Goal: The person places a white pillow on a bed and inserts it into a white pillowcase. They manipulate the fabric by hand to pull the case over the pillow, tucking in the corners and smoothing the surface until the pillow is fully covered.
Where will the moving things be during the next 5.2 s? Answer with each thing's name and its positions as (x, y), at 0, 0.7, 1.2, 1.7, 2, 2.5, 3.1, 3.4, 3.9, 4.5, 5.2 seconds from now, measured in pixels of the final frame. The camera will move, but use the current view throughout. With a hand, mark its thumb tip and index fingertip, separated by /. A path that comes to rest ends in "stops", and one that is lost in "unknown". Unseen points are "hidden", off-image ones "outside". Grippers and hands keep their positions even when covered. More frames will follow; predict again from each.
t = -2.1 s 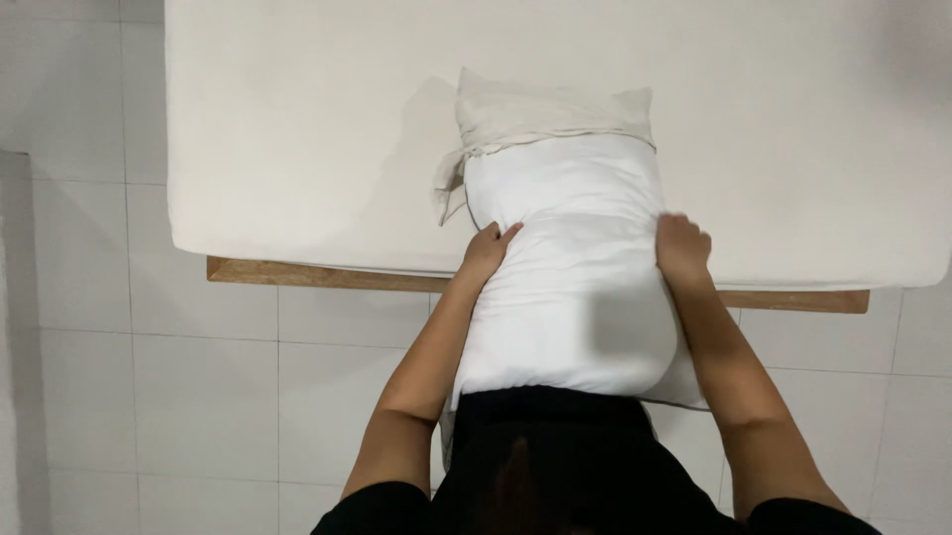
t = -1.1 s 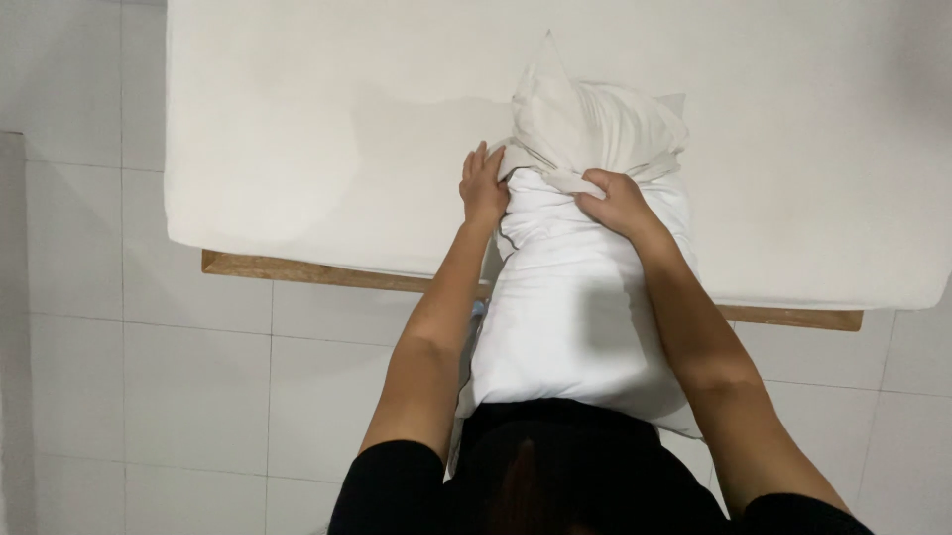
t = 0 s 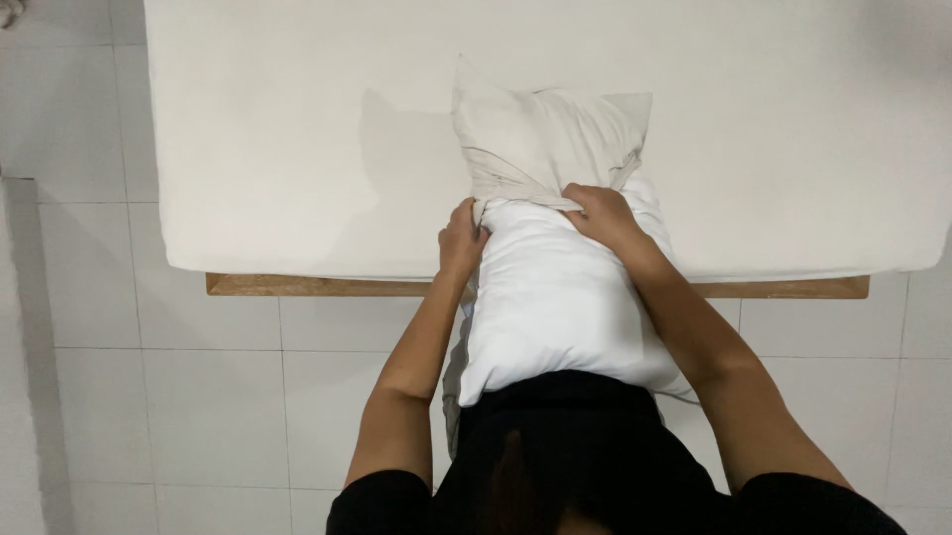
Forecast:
white pillow with gray piping: (558, 282) (570, 272) (556, 258) (534, 264) (525, 217) (530, 227) (518, 257) (529, 260) (532, 280) (540, 289) (538, 295)
off-white pillowcase: (553, 141) (521, 141) (511, 101) outside (543, 48) (551, 32) (541, 102) (559, 90) (587, 107) (592, 111) (598, 123)
left hand: (485, 231)/(475, 205) (470, 245)/(468, 235) (483, 152)/(467, 141) (459, 119)/(467, 120) (483, 149)/(468, 154) (528, 132)/(491, 123) (487, 151)/(478, 141) (506, 164)/(494, 158) (528, 197)/(520, 193) (517, 219)/(518, 202) (551, 231)/(535, 203)
right hand: (568, 209)/(566, 198) (650, 226)/(661, 236) (600, 225)/(609, 189) (520, 227)/(502, 192) (491, 238)/(475, 226) (596, 110)/(599, 67) (555, 173)/(557, 152) (581, 166)/(584, 154) (601, 179)/(601, 176) (619, 187)/(610, 173) (601, 205)/(601, 184)

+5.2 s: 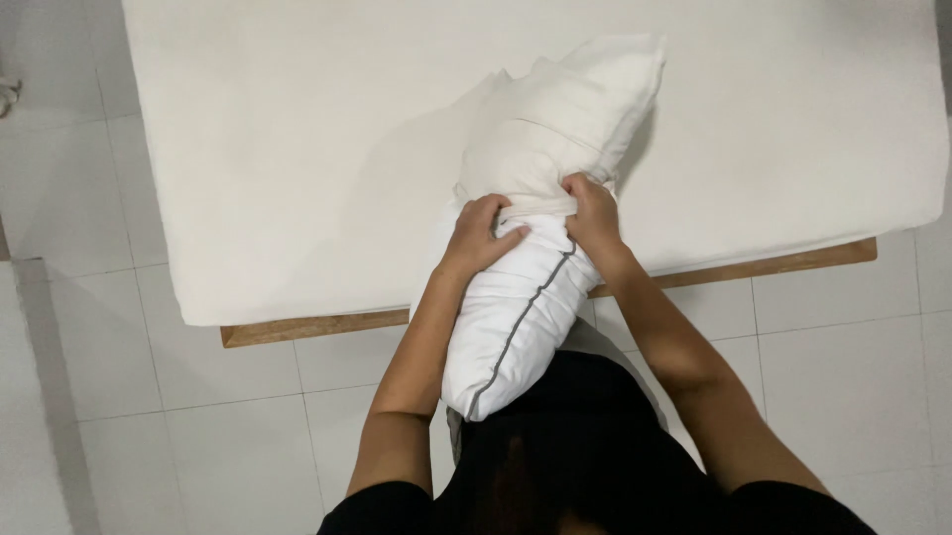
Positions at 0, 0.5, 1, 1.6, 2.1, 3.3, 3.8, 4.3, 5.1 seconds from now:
white pillow with gray piping: (524, 297) (493, 258) (476, 253) (437, 290) (468, 241) (532, 307) (548, 296) (566, 290) (526, 278)
off-white pillowcase: (559, 126) (506, 93) (461, 99) (448, 144) (484, 69) (479, 158) (514, 149) (540, 147) (519, 148)
left hand: (525, 233)/(508, 208) (451, 209)/(447, 196) (439, 227)/(414, 216) (377, 209)/(368, 209) (371, 143)/(372, 143) (495, 245)/(496, 225) (493, 264)/(494, 253) (507, 287)/(482, 285) (402, 272)/(385, 263)
right hand: (576, 204)/(572, 183) (576, 169)/(590, 139) (528, 151)/(530, 123) (502, 278)/(501, 257) (511, 123)/(501, 105) (536, 227)/(527, 215) (597, 225)/(585, 207) (661, 259)/(680, 251) (621, 238)/(634, 236)

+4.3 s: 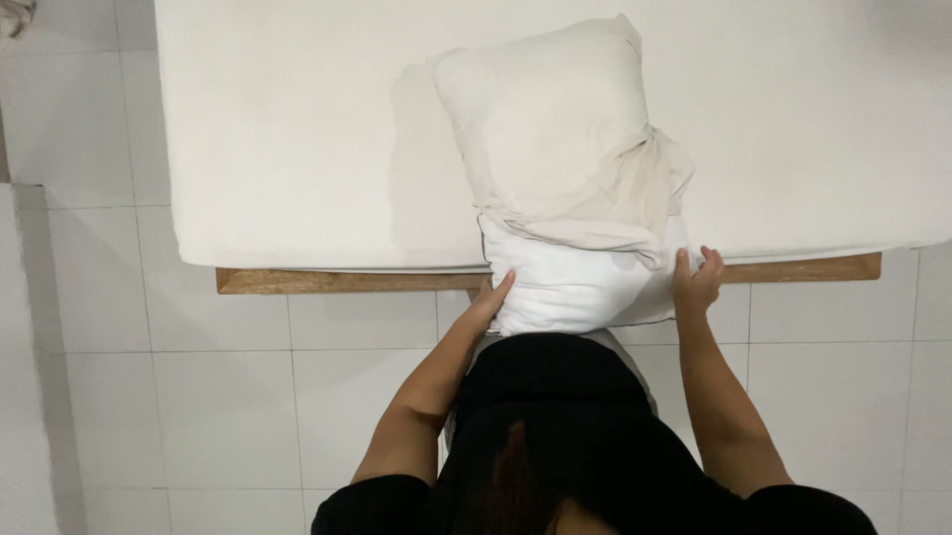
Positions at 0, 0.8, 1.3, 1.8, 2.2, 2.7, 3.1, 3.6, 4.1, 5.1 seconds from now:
white pillow with gray piping: (573, 279) (536, 265) (547, 275) (546, 286) (541, 289) (527, 287) (545, 254) (524, 233) (558, 248) (556, 281)
off-white pillowcase: (558, 131) (540, 131) (557, 114) (517, 130) (534, 131) (535, 138) (548, 86) (561, 67) (555, 67) (560, 81)
left hand: (514, 273)/(488, 269) (410, 251)/(393, 241) (530, 161)/(541, 99) (553, 205)/(546, 188) (509, 220)/(526, 198) (479, 212)/(486, 188) (478, 146)/(461, 122) (466, 194)/(459, 181) (506, 191)/(448, 158) (557, 227)/(548, 181)
right hand: (672, 254)/(691, 247) (638, 230)/(651, 229) (572, 209)/(573, 209) (573, 185)/(575, 171) (580, 174)/(594, 156) (605, 206)/(599, 200) (621, 181)/(613, 166) (561, 155)/(575, 129) (569, 180)/(565, 165) (559, 186)/(566, 174)

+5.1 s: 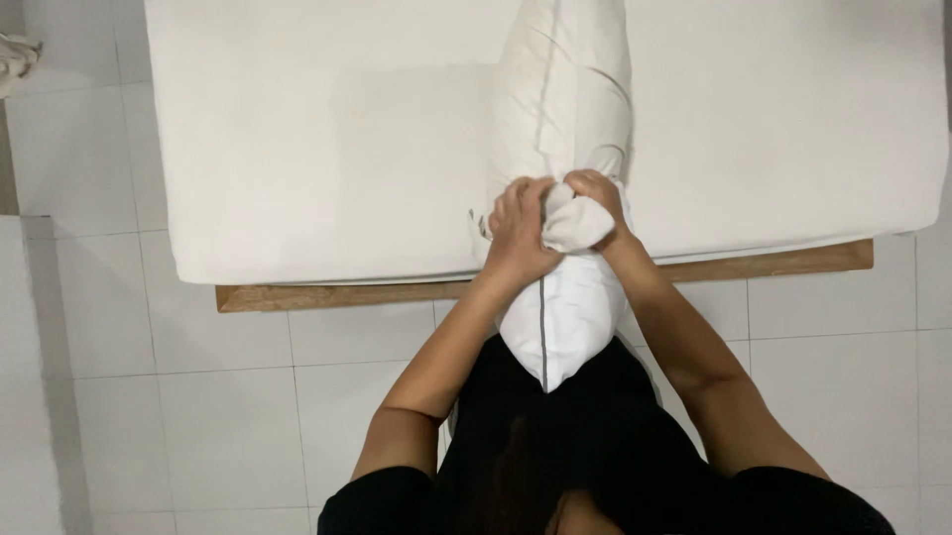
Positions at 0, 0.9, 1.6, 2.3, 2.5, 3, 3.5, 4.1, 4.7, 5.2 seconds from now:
white pillow with gray piping: (562, 297) (564, 264) (493, 277) (504, 278) (498, 289) (501, 284) (501, 277) (524, 248) (546, 240) (562, 287)
off-white pillowcase: (562, 104) (547, 107) (499, 115) (491, 117) (483, 133) (479, 140) (482, 139) (534, 90) (495, 101) (523, 107)
left hand: (562, 245)/(553, 200) (498, 262)/(505, 243) (463, 215)/(452, 209) (476, 211)/(476, 185) (462, 225)/(464, 204) (414, 260)/(418, 251) (405, 256)/(420, 255) (451, 247)/(461, 241) (472, 208)/(454, 194) (527, 221)/(530, 205)
right hand: (563, 204)/(570, 192) (587, 248)/(613, 217) (500, 208)/(502, 190) (549, 210)/(540, 211) (512, 230)/(512, 228) (568, 222)/(565, 211) (572, 256)/(575, 264) (538, 246)/(557, 247) (517, 292)/(516, 272) (567, 182)/(567, 163)

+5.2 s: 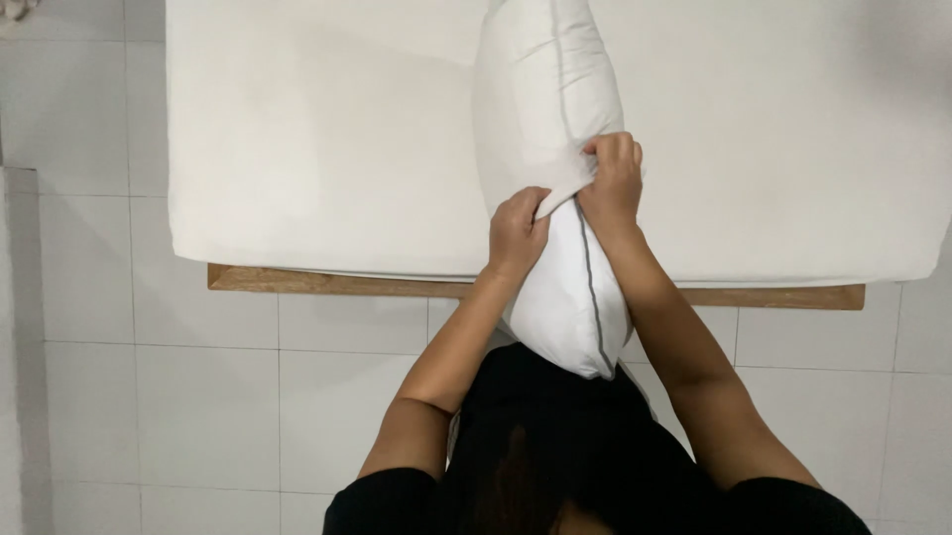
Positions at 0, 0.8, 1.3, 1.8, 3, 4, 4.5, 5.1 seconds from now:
white pillow with gray piping: (568, 282) (563, 288) (568, 287) (567, 289) (574, 280) (550, 273) (557, 286) (547, 273)
off-white pillowcase: (544, 97) (553, 125) (556, 122) (555, 121) (564, 123) (528, 122) (515, 141) (510, 135)
left hand: (539, 213)/(543, 197) (498, 236)/(505, 218) (523, 220)/(530, 203) (546, 223)/(544, 216) (506, 254)/(506, 242) (504, 222)/(499, 204) (518, 238)/(530, 217) (490, 302)/(486, 291)
right hand: (581, 177)/(583, 158) (621, 223)/(617, 201) (626, 224)/(623, 210) (601, 217)/(598, 207) (632, 219)/(628, 213) (631, 249)/(633, 229) (599, 207)/(604, 198) (607, 214)/(609, 203)

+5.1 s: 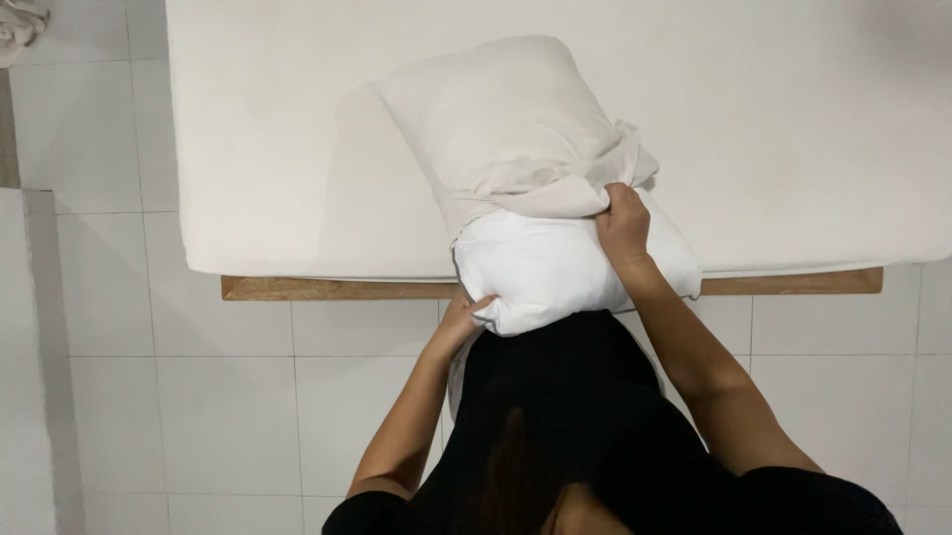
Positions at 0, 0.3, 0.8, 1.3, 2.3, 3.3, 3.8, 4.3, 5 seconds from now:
white pillow with gray piping: (550, 265) (515, 174) (533, 188) (582, 209) (585, 240) (602, 201) (558, 180) (520, 163) (518, 94)
off-white pillowcase: (509, 126) (507, 47) (584, 90) (618, 87) (620, 82) (637, 54) (597, 46) (575, 62) (627, 85)
left hand: (494, 295)/(490, 284) (428, 185)/(423, 155) (542, 78)/outside (574, 151)/(524, 67) (599, 155)/(588, 104) (595, 130)/(577, 86) (640, 257)/(635, 198) (576, 222)/(565, 177) (592, 115)/(588, 88)
right hand: (608, 203)/(610, 192) (605, 119)/(608, 109) (594, 118)/(589, 114) (634, 109)/(647, 109) (601, 131)/(606, 136) (687, 153)/(686, 141) (635, 168)/(642, 154) (600, 180)/(601, 171) (584, 187)/(588, 177)

